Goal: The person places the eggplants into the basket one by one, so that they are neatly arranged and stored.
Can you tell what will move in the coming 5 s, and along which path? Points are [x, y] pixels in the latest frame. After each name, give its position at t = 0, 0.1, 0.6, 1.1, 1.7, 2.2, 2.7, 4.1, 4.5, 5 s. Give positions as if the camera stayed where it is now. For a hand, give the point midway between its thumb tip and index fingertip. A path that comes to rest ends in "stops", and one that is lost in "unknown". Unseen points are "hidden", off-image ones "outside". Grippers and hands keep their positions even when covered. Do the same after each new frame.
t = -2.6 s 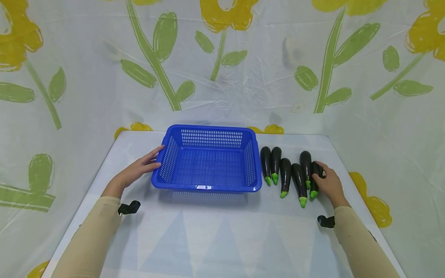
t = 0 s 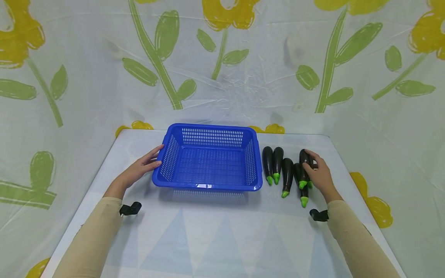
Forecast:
dark purple eggplant with green stem: [304, 168] [302, 167] [297, 165] [289, 161] [281, 158] [275, 155] [269, 152] [242, 143] [238, 140] [228, 140]
right hand: [306, 156] [304, 155] [298, 153] [291, 150] [281, 147] [273, 144] [267, 140] [240, 131] [234, 128] [223, 128]

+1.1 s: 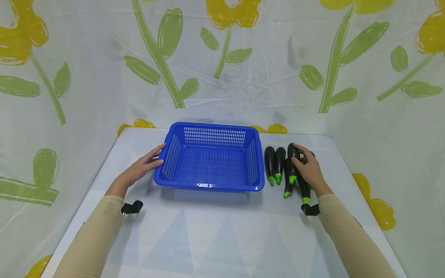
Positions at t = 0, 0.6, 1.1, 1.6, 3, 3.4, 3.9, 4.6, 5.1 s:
dark purple eggplant with green stem: [292, 161] [284, 158] [277, 155] [272, 152] [245, 142] [241, 139] [230, 140] [216, 143] [208, 146]
right hand: [294, 150] [283, 147] [276, 144] [270, 140] [242, 131] [237, 128] [226, 128] [211, 132] [203, 135]

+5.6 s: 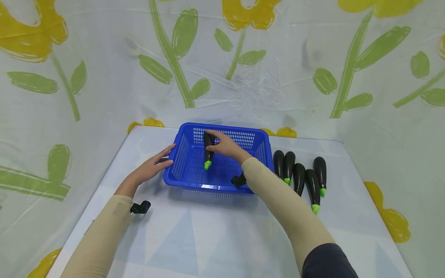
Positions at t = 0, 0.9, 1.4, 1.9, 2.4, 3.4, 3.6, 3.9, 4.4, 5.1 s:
dark purple eggplant with green stem: [209, 149] [198, 158] [195, 160] stops
right hand: [204, 140] [193, 151] [190, 152] [190, 152] [194, 149] [211, 145] [215, 144] [222, 142] [231, 140] [246, 135]

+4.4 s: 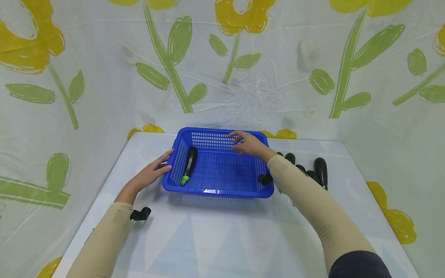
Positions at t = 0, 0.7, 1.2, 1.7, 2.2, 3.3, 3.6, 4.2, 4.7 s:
right hand: [229, 143] [244, 138] [257, 137] [267, 138] [277, 144] [304, 154] [313, 157] [319, 163] [319, 164]

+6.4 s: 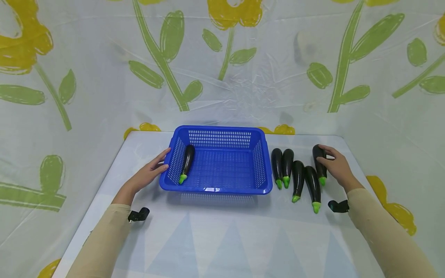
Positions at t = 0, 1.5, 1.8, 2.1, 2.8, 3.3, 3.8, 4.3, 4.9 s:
dark purple eggplant with green stem: [320, 163] [300, 158] [297, 157] [293, 156] [284, 152] [278, 151] [272, 149] [261, 148] [250, 144]
right hand: [319, 151] [298, 145] [294, 145] [291, 144] [280, 141] [275, 140] [268, 136] [257, 136] [246, 132]

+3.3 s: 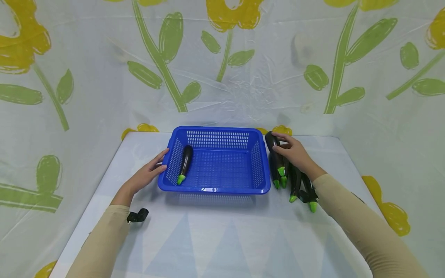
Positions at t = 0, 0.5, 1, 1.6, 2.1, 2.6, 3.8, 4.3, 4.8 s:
dark purple eggplant with green stem: [275, 151] [270, 149] [259, 148] [248, 145] [240, 145] [230, 148] [212, 153] [207, 156] [203, 160]
right hand: [272, 141] [266, 137] [255, 136] [244, 133] [235, 132] [224, 136] [204, 142] [201, 146] [197, 150]

